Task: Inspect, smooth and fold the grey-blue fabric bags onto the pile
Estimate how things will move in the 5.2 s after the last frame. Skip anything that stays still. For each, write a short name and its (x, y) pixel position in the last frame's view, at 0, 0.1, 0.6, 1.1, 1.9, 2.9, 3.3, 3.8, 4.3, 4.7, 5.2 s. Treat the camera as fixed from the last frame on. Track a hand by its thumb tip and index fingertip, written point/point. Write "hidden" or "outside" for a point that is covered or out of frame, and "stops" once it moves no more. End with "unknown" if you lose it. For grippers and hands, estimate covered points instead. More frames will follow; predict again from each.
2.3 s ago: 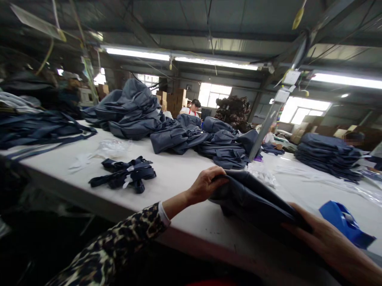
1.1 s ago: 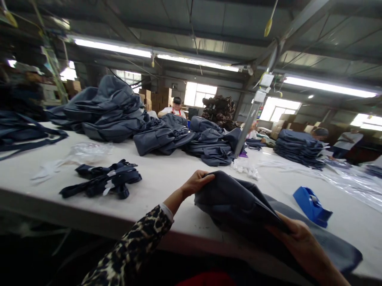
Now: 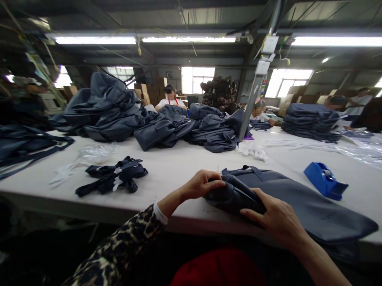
grey-blue fabric bag: (284, 203) (284, 204) (277, 199) (247, 196) (238, 197) (283, 144) (245, 179) (230, 205) stops
left hand: (226, 184)/(220, 190) (227, 184)/(220, 190) (205, 192)/(203, 190) (217, 197)/(221, 194) (246, 238)/(259, 226) (254, 136)/(245, 133) (211, 154)/(215, 157) (199, 184)/(198, 183) (221, 187)/(221, 187) (233, 192)/(233, 187) (230, 183)/(232, 183)
right hand: (241, 205)/(247, 198) (236, 202)/(244, 196) (215, 199)/(222, 199) (202, 211)/(202, 203) (291, 223)/(290, 210) (297, 229)/(290, 216) (294, 188)/(289, 185) (260, 198)/(258, 183) (242, 188)/(239, 189) (239, 194)/(232, 195) (238, 195)/(232, 196)

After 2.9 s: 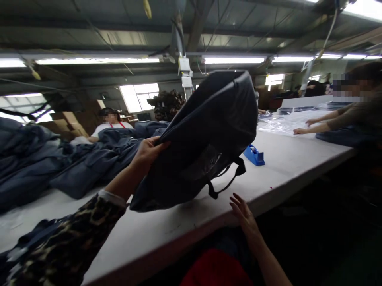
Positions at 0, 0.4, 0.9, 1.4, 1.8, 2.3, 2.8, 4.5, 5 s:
grey-blue fabric bag: (200, 143) (191, 182) (189, 212) (189, 211) (187, 210) (188, 212) (187, 213) (198, 197) (200, 202)
left hand: (173, 144)/(171, 143) (153, 171)/(159, 173) (155, 207)/(155, 207) (176, 199)/(177, 199) (187, 198)/(188, 193) (186, 190)/(188, 189) unknown
right hand: (235, 204)/(233, 195) (224, 173)/(224, 171) (211, 192)/(207, 179) (197, 189)/(196, 192) (195, 197)/(190, 201) (195, 199)/(190, 202) (193, 197)/(190, 196) (228, 206)/(226, 210) (237, 183)/(235, 186)

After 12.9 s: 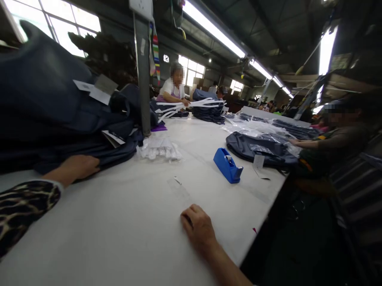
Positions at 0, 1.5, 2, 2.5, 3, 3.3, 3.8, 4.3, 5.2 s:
grey-blue fabric bag: (90, 153) (156, 275) outside hidden hidden hidden hidden hidden hidden
left hand: (109, 164)/(92, 168) (81, 195)/(94, 187) (108, 246)/(122, 217) unknown

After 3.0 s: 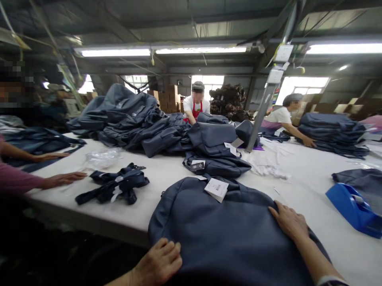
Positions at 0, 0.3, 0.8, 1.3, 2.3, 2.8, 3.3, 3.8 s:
grey-blue fabric bag: (230, 234) (231, 235) (233, 219) (235, 221) (223, 242) (225, 280) outside outside
left hand: (177, 256)/(180, 258) (183, 263)/(177, 256) (221, 216)/(222, 199) (214, 209)/(216, 196) (204, 203)/(207, 193) (192, 251)/(193, 250) outside (195, 242)/(198, 240)
right hand: (271, 206)/(274, 201) (272, 210)/(275, 203) (268, 202)/(270, 195) (243, 189)/(248, 190) (275, 235)/(281, 232) (264, 274)/(265, 279) outside (276, 270)/(271, 256)

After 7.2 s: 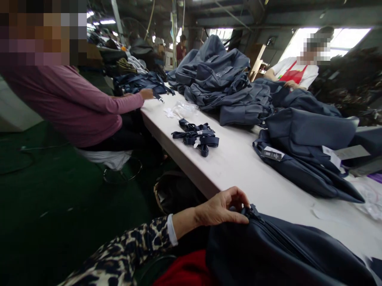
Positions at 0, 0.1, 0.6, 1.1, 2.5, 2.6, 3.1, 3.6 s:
grey-blue fabric bag: (281, 254) (284, 260) (286, 267) (311, 274) (344, 241) (343, 237) (322, 219) (326, 230)
left hand: (251, 226)/(248, 205) (254, 235)/(251, 212) (257, 239)/(254, 225) (255, 159)/(249, 156) (320, 220)/(317, 216) (328, 215)/(324, 212) (309, 195)/(307, 193) (272, 190)/(273, 191)

